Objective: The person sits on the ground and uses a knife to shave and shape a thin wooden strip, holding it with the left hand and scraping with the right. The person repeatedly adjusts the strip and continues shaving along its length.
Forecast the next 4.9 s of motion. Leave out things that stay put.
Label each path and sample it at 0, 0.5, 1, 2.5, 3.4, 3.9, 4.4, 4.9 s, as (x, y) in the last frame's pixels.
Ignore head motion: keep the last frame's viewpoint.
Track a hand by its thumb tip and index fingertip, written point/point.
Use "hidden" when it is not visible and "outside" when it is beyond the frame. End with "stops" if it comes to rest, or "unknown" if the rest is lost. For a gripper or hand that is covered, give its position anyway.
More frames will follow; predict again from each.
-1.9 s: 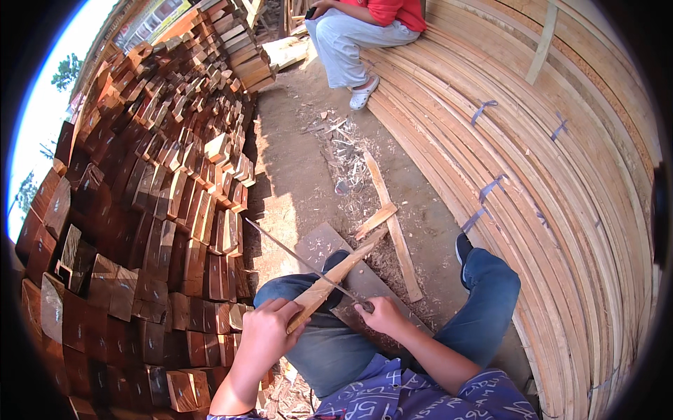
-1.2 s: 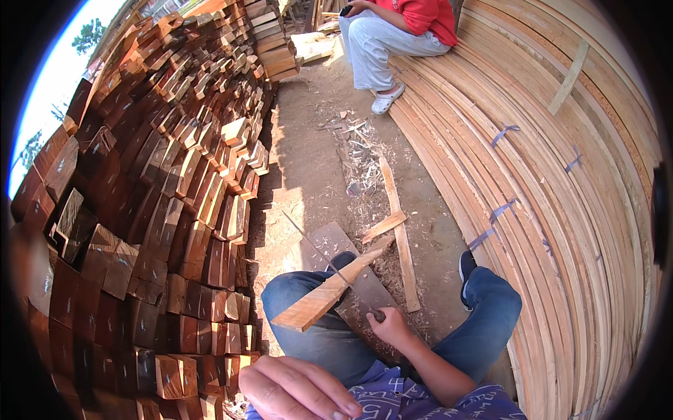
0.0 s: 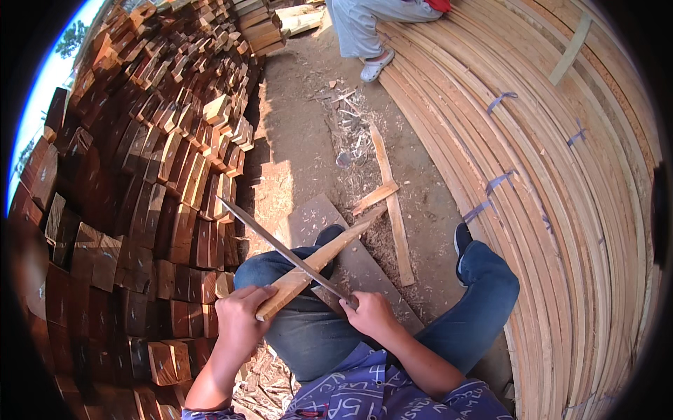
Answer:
long machete knife: (286, 253) (302, 249) (271, 252) (292, 238) (300, 248) (304, 250) (292, 256) (278, 279)
tapered wooden strip: (319, 260) (313, 265) (314, 266) (316, 266) (327, 261) (333, 262) (338, 270) (330, 274)
left hand: (269, 313)/(272, 292) (265, 315)/(265, 294) (269, 313)/(267, 298) (268, 311)/(263, 298) (270, 314)/(263, 305) (276, 318)/(273, 306) (291, 327)/(290, 316) (284, 332)/(283, 321)
right hand: (343, 303)/(351, 303) (350, 307)/(361, 310) (344, 311)/(351, 309) (349, 297)/(356, 300) (353, 296)/(356, 292) (364, 294)/(368, 291) (362, 296)/(366, 292) (355, 313)/(361, 310)

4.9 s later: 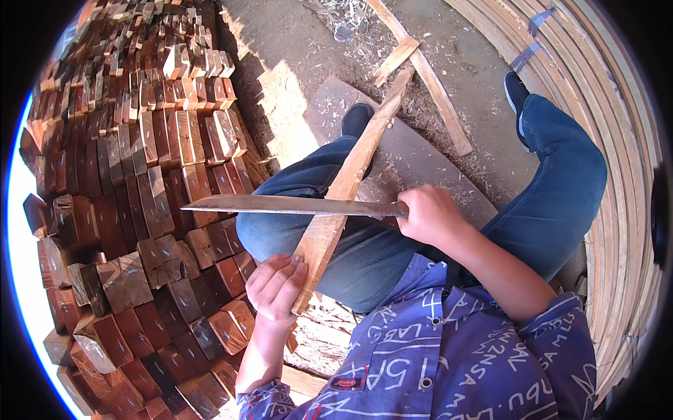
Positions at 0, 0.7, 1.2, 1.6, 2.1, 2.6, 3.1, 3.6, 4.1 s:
long machete knife: (294, 206) (284, 209) (292, 208) (289, 200) (317, 149) (312, 155) (256, 159) (283, 197) (329, 145)
tapered wooden strip: (346, 183) (349, 181) (354, 181) (341, 178) (331, 169) (319, 165) (348, 183) (344, 193) (344, 192)
left hand: (311, 276)/(302, 265) (312, 279)/(309, 267) (318, 280)/(313, 267) (304, 273)/(294, 266) (288, 257)/(274, 252) (275, 242)/(264, 245) (301, 271)/(300, 260) (308, 266)/(305, 256) (314, 271)/(315, 262)
right hand: (399, 218)/(407, 212) (412, 219)/(418, 213) (416, 208)/(419, 203) (402, 213)/(406, 205) (405, 189)/(411, 185) (395, 190)/(408, 186) (375, 216)/(388, 210) (382, 234)/(395, 229) (395, 204)/(406, 201)

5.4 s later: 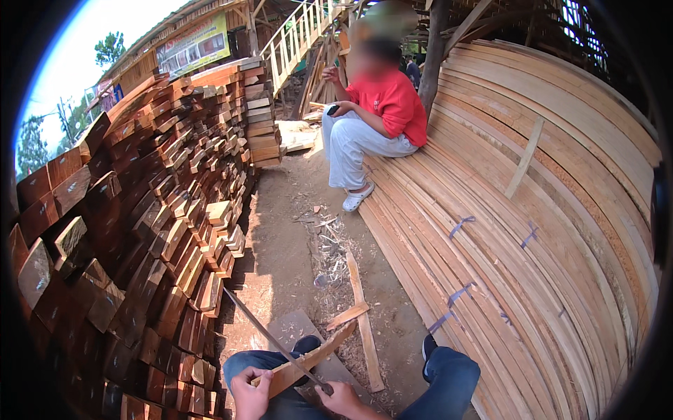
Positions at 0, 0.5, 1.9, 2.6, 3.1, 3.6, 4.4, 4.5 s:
long machete knife: (277, 344) (286, 337) (266, 347) (335, 350) (260, 331) (277, 361) (309, 343) (288, 336)
tapered wooden strip: (307, 361) (314, 363) (315, 361) (313, 365) (315, 365) (326, 380) (320, 372) (318, 371)
left hand: (268, 373)/(267, 379) (288, 381)/(265, 376) (277, 388)/(265, 383) (278, 390)/(266, 382) (282, 391)/(270, 382) (302, 416)/(291, 410) (294, 407)/(294, 395) (291, 407)/(290, 396)
right hand: (318, 388)/(322, 388) (322, 385)/(327, 387) (319, 388)/(323, 386) (354, 390)/(358, 393) (318, 382)/(323, 383) (333, 401)/(338, 400) (336, 404)/(342, 403) (330, 401)/(337, 400)

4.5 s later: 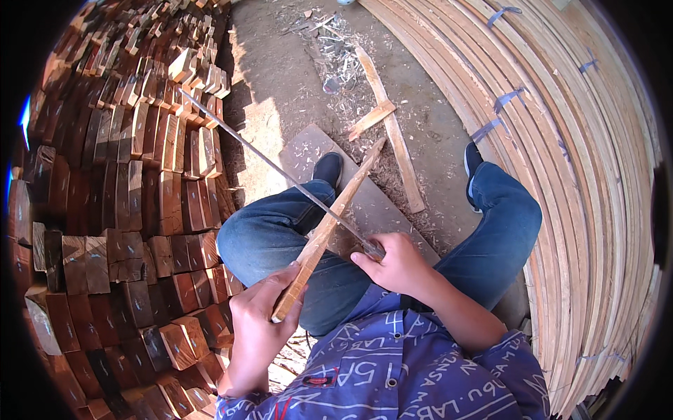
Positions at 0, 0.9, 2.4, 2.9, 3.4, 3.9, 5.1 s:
long machete knife: (283, 173) (270, 226) (297, 215) (303, 210) (305, 204) (312, 195) (268, 216)
left hand: (300, 290)/(294, 274) (302, 305)/(297, 288) (283, 303)/(278, 291) (288, 298)/(279, 287) (285, 297)/(276, 287) (283, 295)/(275, 284) (286, 291)/(278, 282)
right hand: (357, 257)/(366, 251) (361, 262)/(366, 256) (374, 248)/(379, 247) (374, 248)/(378, 245) (370, 243)/(376, 243) (373, 238)/(378, 237) (363, 252)/(370, 249)

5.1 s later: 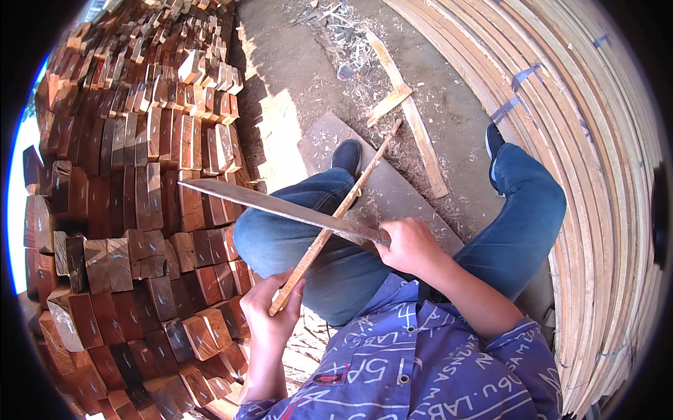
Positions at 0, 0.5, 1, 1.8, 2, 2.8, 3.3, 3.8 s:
long machete knife: (284, 208) (286, 208) (352, 170) (285, 220) (325, 201) (291, 215) (311, 195) (322, 179)
tapered wooden strip: (335, 218) (335, 218) (333, 220) (336, 219) (346, 221) (334, 215) (335, 218) (344, 206)
left hand: (301, 282)/(292, 273) (301, 285)/(292, 277) (299, 284)/(291, 275) (305, 284)/(296, 275) (318, 294)/(312, 281) (307, 289)/(304, 280) (315, 291)/(311, 285) (320, 287)/(315, 281)
right hand: (382, 241)/(389, 238) (382, 244)/(388, 239) (402, 218)/(410, 219) (384, 245)/(389, 239) (400, 235)/(408, 233) (383, 248)/(392, 245) (382, 241)/(389, 239) (390, 232)/(396, 230)

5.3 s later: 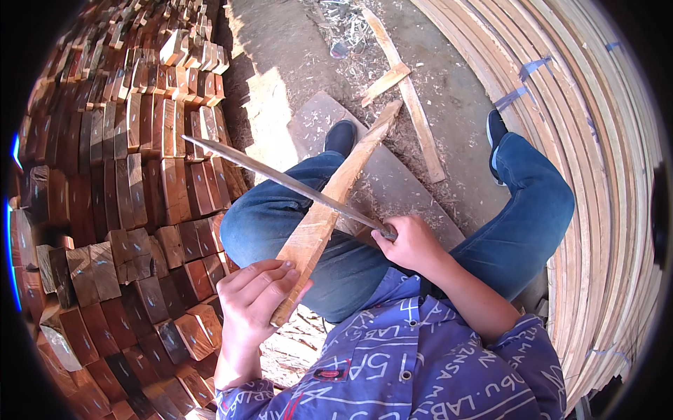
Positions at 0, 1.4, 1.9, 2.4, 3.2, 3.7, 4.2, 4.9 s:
long machete knife: (290, 184) (260, 190) (319, 160) (380, 149) (283, 178) (296, 151) (269, 182) (279, 180)
tapered wooden strip: (330, 202) (341, 217) (348, 216) (339, 212) (342, 198) (342, 200) (338, 199) (335, 202)
left hand: (307, 284)/(294, 278) (317, 263)/(304, 263) (328, 268)/(315, 271) (297, 265)/(290, 271) (284, 267)/(279, 270) (297, 267)/(284, 266) (291, 269)/(280, 269) (297, 265)/(284, 270)
right hand: (380, 231)/(389, 227) (376, 243)/(383, 239) (393, 234)/(401, 230) (415, 209)/(422, 210) (375, 224)/(384, 222) (373, 225)/(384, 223) (354, 244)/(367, 244) (373, 225)/(378, 220)

